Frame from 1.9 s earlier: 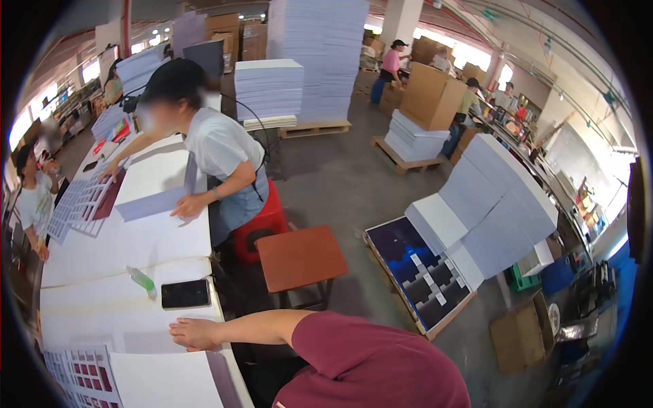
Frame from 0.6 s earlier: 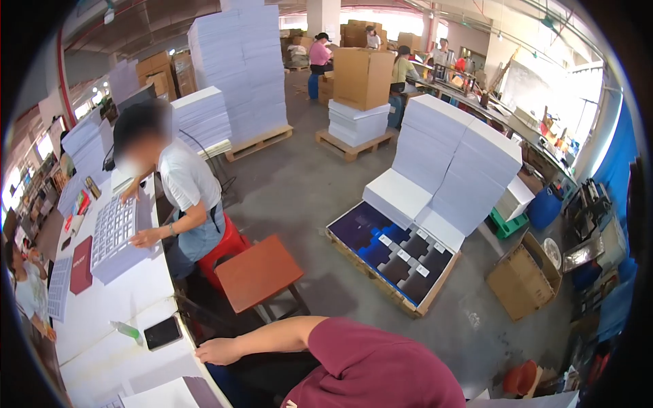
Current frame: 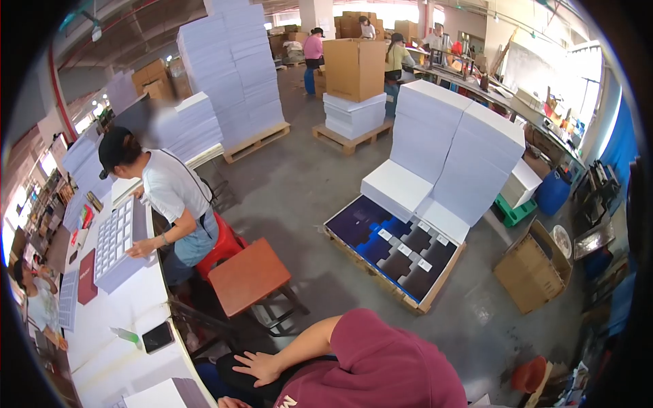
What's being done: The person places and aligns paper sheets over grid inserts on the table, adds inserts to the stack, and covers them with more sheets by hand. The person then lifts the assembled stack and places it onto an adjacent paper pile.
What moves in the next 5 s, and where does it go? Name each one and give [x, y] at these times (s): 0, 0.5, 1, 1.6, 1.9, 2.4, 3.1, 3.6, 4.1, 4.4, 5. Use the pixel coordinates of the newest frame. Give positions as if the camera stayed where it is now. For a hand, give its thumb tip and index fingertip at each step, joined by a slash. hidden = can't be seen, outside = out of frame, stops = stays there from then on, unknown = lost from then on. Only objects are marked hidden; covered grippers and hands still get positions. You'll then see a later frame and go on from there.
left hand: [232, 399]/[241, 406] outside outside outside [252, 402]/[250, 402] [255, 391]/[244, 388] [252, 400]/[246, 398] [259, 396]/[254, 398] [260, 396]/[256, 398] [262, 394]/[257, 394] [237, 392]/[249, 399]
right hand: [260, 385]/[234, 367] [229, 379]/[215, 366] [222, 365]/[220, 360] [210, 372]/[220, 366] [250, 389]/[254, 382] [268, 335]/[259, 329] [259, 359]/[257, 356] [276, 391]/[252, 371] [274, 391]/[253, 381] [273, 389]/[255, 378] [270, 382]/[259, 369]

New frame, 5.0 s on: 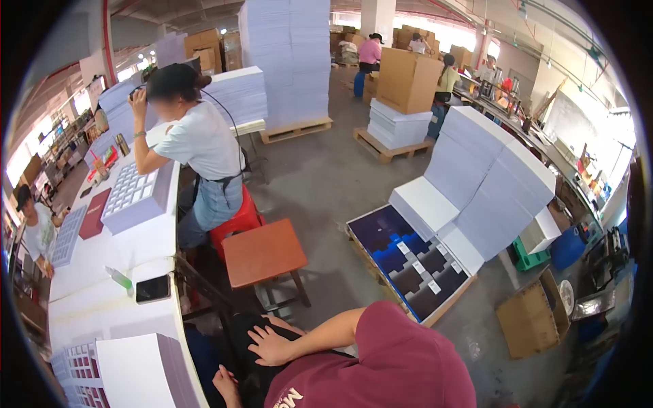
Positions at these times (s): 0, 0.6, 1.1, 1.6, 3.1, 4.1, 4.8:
white die-cut grid insert: [85, 375] [85, 375] [85, 375] [85, 375] [85, 375] [95, 393] [69, 345]
left hand: [220, 365]/[230, 376] [216, 373]/[226, 380] [225, 371]/[226, 376] [214, 375]/[228, 385] [236, 406]/[232, 402] unknown
right hand: [260, 363]/[252, 347] [258, 364]/[252, 351] [259, 369]/[249, 357] [261, 369]/[249, 356] [221, 389]/[208, 381] [218, 386]/[216, 385] [220, 382]/[217, 380]

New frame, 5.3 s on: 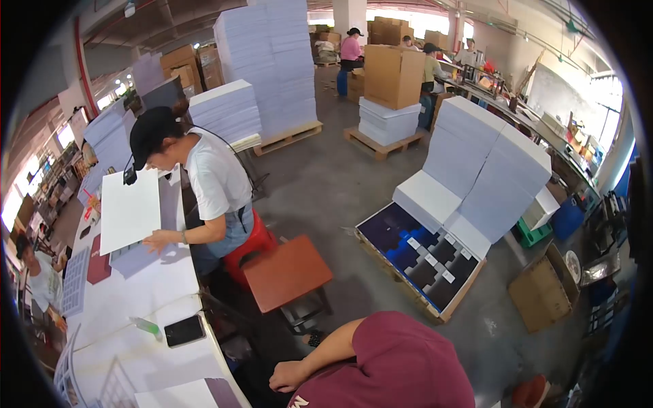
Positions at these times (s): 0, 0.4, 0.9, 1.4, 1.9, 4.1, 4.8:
white die-cut grid insert: [66, 369] [67, 377] hidden hidden [81, 400] hidden outside
left hand: outside/[94, 406] outside/[95, 407] outside outside unknown

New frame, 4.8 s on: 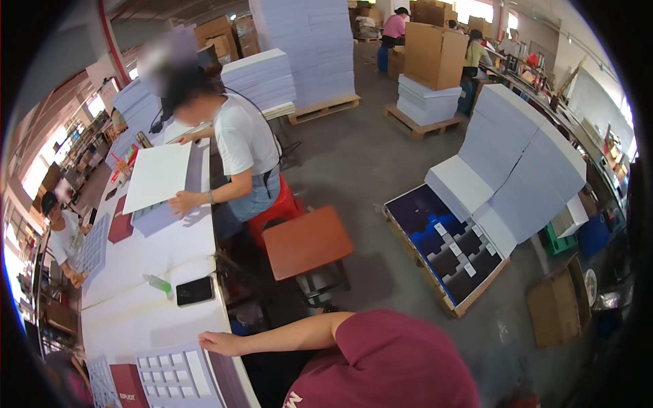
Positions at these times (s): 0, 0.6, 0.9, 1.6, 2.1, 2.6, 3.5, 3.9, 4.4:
white die-cut grid insert: [173, 380] [181, 387] [179, 383] [182, 383] [194, 395] stops
left hand: [201, 375]/[195, 369] [213, 362]/[207, 356] [214, 358]/[207, 352] [217, 354]/[208, 348] [221, 330]/[206, 327] [212, 380]/outside [181, 368]/[159, 390] outside outside
right hand: [200, 344]/[199, 339] [206, 349]/[205, 339] [213, 358]/[202, 336] [220, 363]/[202, 336] [234, 318]/[235, 318] [341, 358]/[193, 352] [351, 395]/[248, 387] [306, 377]/[187, 334] outside

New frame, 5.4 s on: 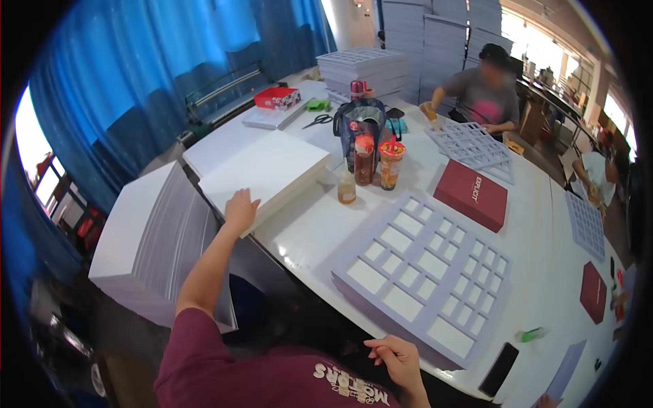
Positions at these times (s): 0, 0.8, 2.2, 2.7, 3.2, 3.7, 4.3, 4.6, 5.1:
large white paper sheet: [263, 173] [259, 183] [460, 248] [463, 277] [459, 288] [458, 286] [447, 279] [442, 277] [431, 270]
left hand: [258, 201]/[249, 193] [220, 225]/[209, 225] [328, 218]/[336, 207] [362, 241]/[370, 234] [361, 243]/[369, 237] [364, 243]/[370, 236] [361, 245]/[368, 238] stops
right hand: [378, 346]/[367, 347] [332, 319]/[325, 313] [507, 347]/[509, 326] [477, 361]/[486, 351] [472, 362]/[482, 351] [472, 361]/[480, 352] [429, 364]/[451, 345] [422, 362]/[445, 343] [387, 341]/[407, 319]

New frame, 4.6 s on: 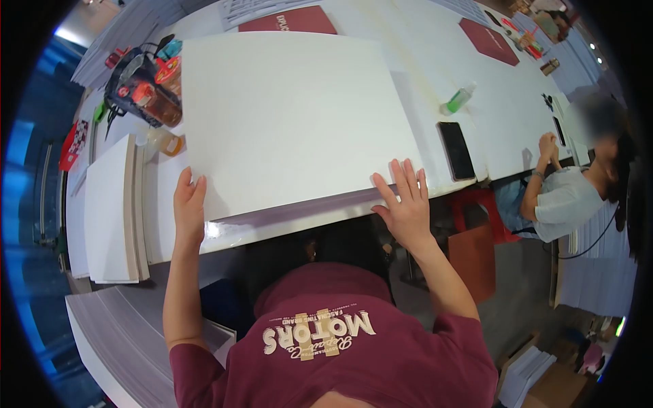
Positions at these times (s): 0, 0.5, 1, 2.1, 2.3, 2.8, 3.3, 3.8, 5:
large white paper sheet: [296, 122] [285, 125] [277, 133] [263, 136] [257, 136] [258, 132] [264, 125] [290, 123] [306, 135]
left hand: [202, 178]/[204, 164] [205, 180]/[202, 165] [205, 185]/[202, 158] [206, 185]/[200, 164] [207, 186]/[200, 165] [209, 149]/[205, 135] [210, 116]/[205, 106] [210, 104]/[209, 93] [210, 102]/[210, 88]
right hand: [375, 210]/[376, 176] [321, 226]/[312, 191] [322, 222]/[309, 192] [241, 252]/[211, 221] [242, 248]/[210, 221] [243, 245]/[212, 221] [239, 243]/[210, 219] [231, 188]/[214, 156] [377, 222]/[401, 171]

